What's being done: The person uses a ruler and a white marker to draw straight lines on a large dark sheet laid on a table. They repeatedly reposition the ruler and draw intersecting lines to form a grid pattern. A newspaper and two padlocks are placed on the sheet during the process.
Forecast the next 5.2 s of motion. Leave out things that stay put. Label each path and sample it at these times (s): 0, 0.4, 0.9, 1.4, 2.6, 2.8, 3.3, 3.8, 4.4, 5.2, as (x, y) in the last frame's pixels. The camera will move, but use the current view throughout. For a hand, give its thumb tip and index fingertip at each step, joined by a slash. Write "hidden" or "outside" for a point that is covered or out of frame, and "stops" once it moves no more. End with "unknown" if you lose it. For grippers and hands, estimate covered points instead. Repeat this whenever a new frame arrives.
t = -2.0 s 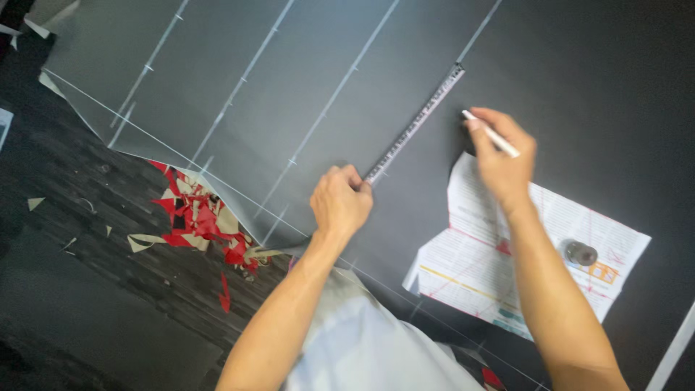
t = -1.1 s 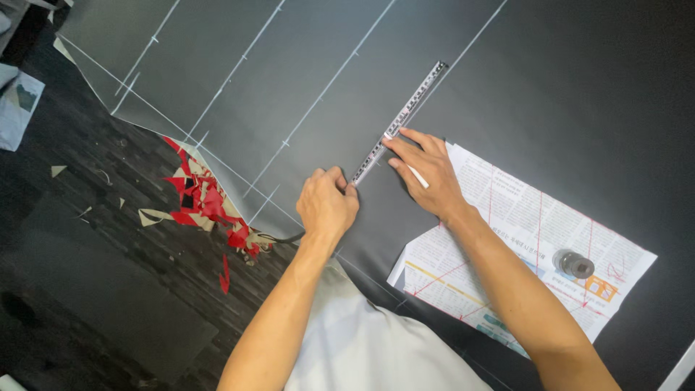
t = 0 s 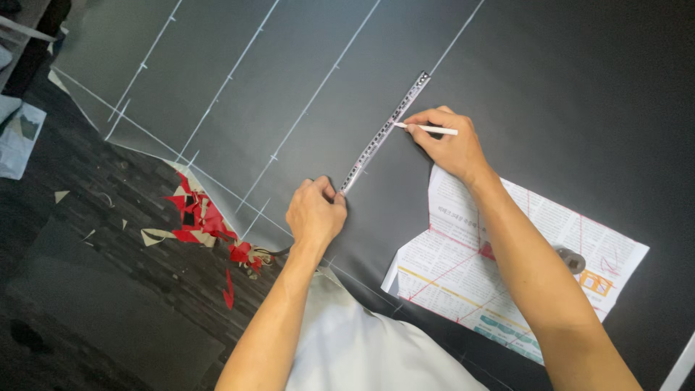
tape measure: (379, 138) (378, 139) (379, 141) (381, 141) (378, 148) (372, 150) (373, 146) (339, 121) (215, 34) (212, 41)
white marker pen: (427, 128) (426, 127) (426, 126) (464, 87) (456, 85) (456, 83) (462, 132) (495, 136) (404, 97) (356, 74)
left hand: (341, 195)/(331, 201) (341, 195)/(331, 200) (342, 197)/(333, 200) (344, 197)/(333, 203) (346, 204)/(337, 209) (345, 206)/(334, 212) (346, 202)/(335, 210) (299, 178)/(293, 183) (177, 98)/(171, 100) (178, 102)/(174, 101)
right hand: (410, 131)/(407, 123) (411, 131)/(408, 125) (412, 130)/(408, 123) (447, 85)/(444, 82) (443, 89)/(443, 85) (442, 85)/(441, 80) (449, 126)/(445, 122) (478, 129)/(473, 124) (387, 92)/(385, 84) (337, 70)/(336, 63)

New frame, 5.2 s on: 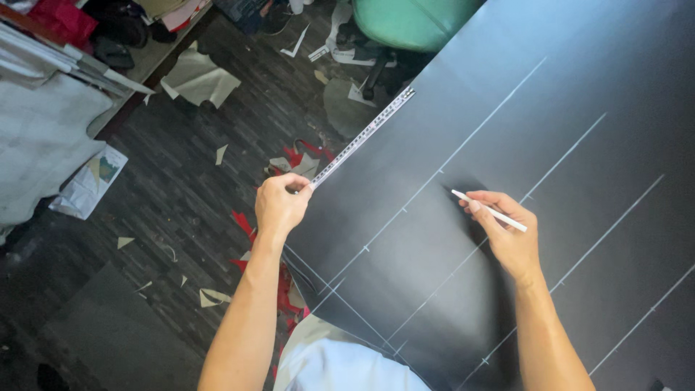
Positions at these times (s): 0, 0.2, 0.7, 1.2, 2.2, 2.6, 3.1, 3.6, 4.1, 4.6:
white marker pen: (490, 211) (474, 199) (413, 140) (408, 136) (406, 131) (409, 132) (408, 133) (408, 132) (446, 104) (445, 99)
right hand: (473, 203)/(469, 194) (457, 192)/(454, 185) (397, 140)/(395, 129) (392, 138)/(390, 129) (393, 132)/(388, 129) (395, 131)/(390, 126) (395, 134)/(388, 130) (392, 127)/(389, 124) (432, 99)/(428, 97) (431, 95)/(428, 93)

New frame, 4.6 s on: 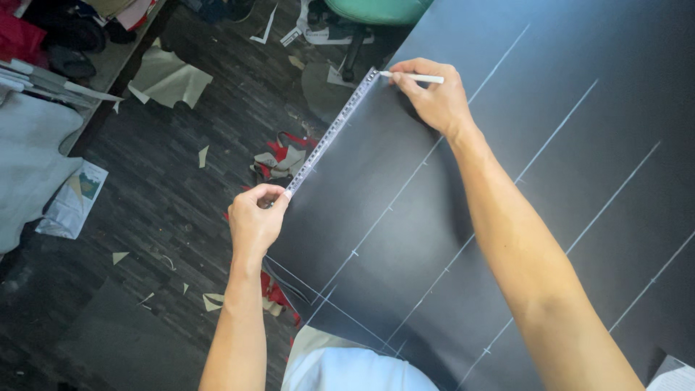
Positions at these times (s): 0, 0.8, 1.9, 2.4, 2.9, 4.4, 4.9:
tape measure: (329, 136) (332, 140) (321, 134) (406, 164) outside outside outside
white marker pen: (413, 77) (413, 77) (526, 222) outside outside outside outside
long white straightedge ruler: hidden hidden hidden hidden outside outside (595, 198)
left hand: (286, 195)/(282, 193) (287, 195)/(283, 192) (271, 192)/(265, 189) (329, 213)/(327, 210) (543, 329)/(527, 302) (579, 372)/(582, 349) (481, 316)/(481, 297)
right hand: (396, 75)/(393, 73) (401, 77)/(396, 75) (518, 209)/(498, 193) (687, 381)/(673, 354) outside outside (583, 390)/(602, 390)

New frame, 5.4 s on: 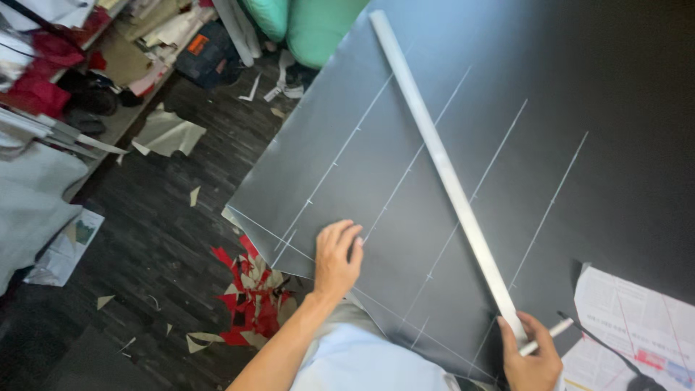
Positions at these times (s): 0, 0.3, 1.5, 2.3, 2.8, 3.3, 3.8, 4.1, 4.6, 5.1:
white marker pen: (546, 337) (493, 323) (395, 360) (403, 361) (401, 320) (314, 235) (317, 234) (316, 234) (313, 206) (284, 148)
long white straightedge ruler: (448, 179) (375, 190) (291, 190) (294, 196) (293, 199) (287, 190) stops
left hand: (358, 240)/(356, 227) (303, 206)/(295, 189) (293, 197)/(268, 149) (297, 202)/(269, 152) stops
right hand: (503, 321)/(519, 316) (454, 317)/(469, 305) (366, 359)/(373, 337) (373, 360)/(382, 338) (402, 317)/(400, 293) (303, 240)/(304, 222) (307, 242)/(307, 221) (307, 242)/(306, 221) (306, 206)/(302, 193) (274, 143)/(273, 139)

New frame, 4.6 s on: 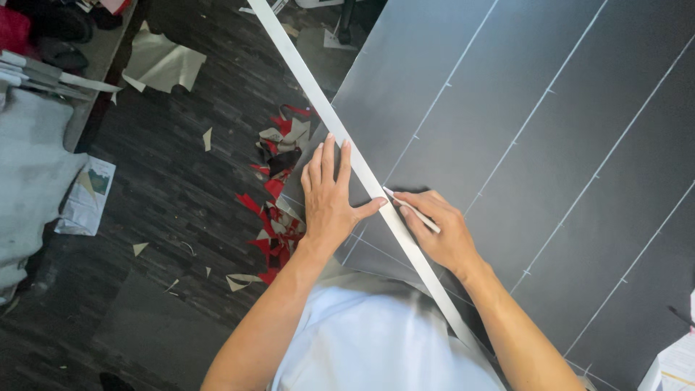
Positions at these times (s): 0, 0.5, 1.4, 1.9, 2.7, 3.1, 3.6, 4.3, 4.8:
white marker pen: (413, 211) (369, 136) (537, 369) (567, 339) (558, 277) (455, 163) (451, 149) (560, 283) (552, 264)
long white straightedge ruler: (371, 185) (369, 185) (383, 193) (445, 202) (442, 196) (431, 179) (422, 163) (435, 184) (455, 210)
left hand: (384, 201)/(344, 143) (384, 204)/(345, 144) (394, 198)/(358, 141) (426, 170)/(388, 111) (428, 169)/(388, 111) (426, 168)/(387, 109) (427, 166)/(384, 107) (424, 168)/(383, 110) (422, 161)/(384, 103)
right hand: (404, 211)/(396, 194) (356, 131)/(352, 123) (477, 362)/(493, 350) (518, 333)/(536, 320) (540, 269)/(548, 231) (446, 165)/(440, 144) (443, 145)/(432, 137) (494, 281)/(523, 259) (507, 283)/(512, 279)

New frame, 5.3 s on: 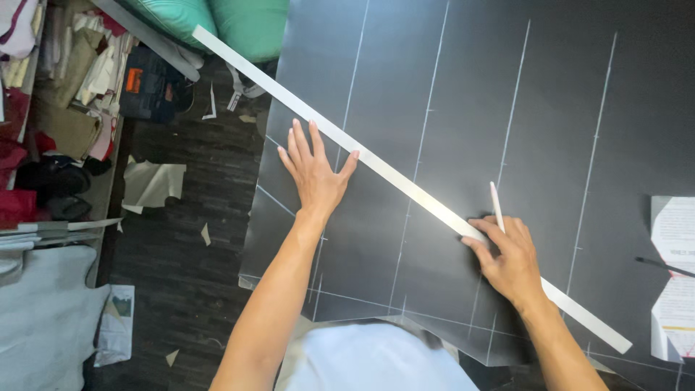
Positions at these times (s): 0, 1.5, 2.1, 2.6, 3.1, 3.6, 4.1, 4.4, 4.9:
white marker pen: (497, 209) (490, 216) (379, 135) (424, 194) (423, 185) (373, 137) (312, 89) (341, 105) (650, 307)
long white straightedge ruler: (413, 190) (409, 192) (387, 175) (381, 171) (385, 175) (376, 168) (374, 168) (371, 167) (344, 193)
left hand: (359, 154)/(310, 120) (361, 155)/(320, 120) (367, 158)/(317, 120) (366, 159)/(316, 121) (367, 158)/(317, 121) (364, 157)/(314, 119) (366, 160)/(314, 120) (357, 160)/(309, 121) (330, 177)/(290, 153)
right hand: (468, 240)/(475, 223) (463, 242)/(467, 220) (374, 142)/(364, 126) (411, 208)/(406, 187) (418, 198)/(407, 177) (368, 142)/(359, 128) (307, 91)/(299, 84) (336, 110)/(325, 87) (601, 306)/(623, 286)

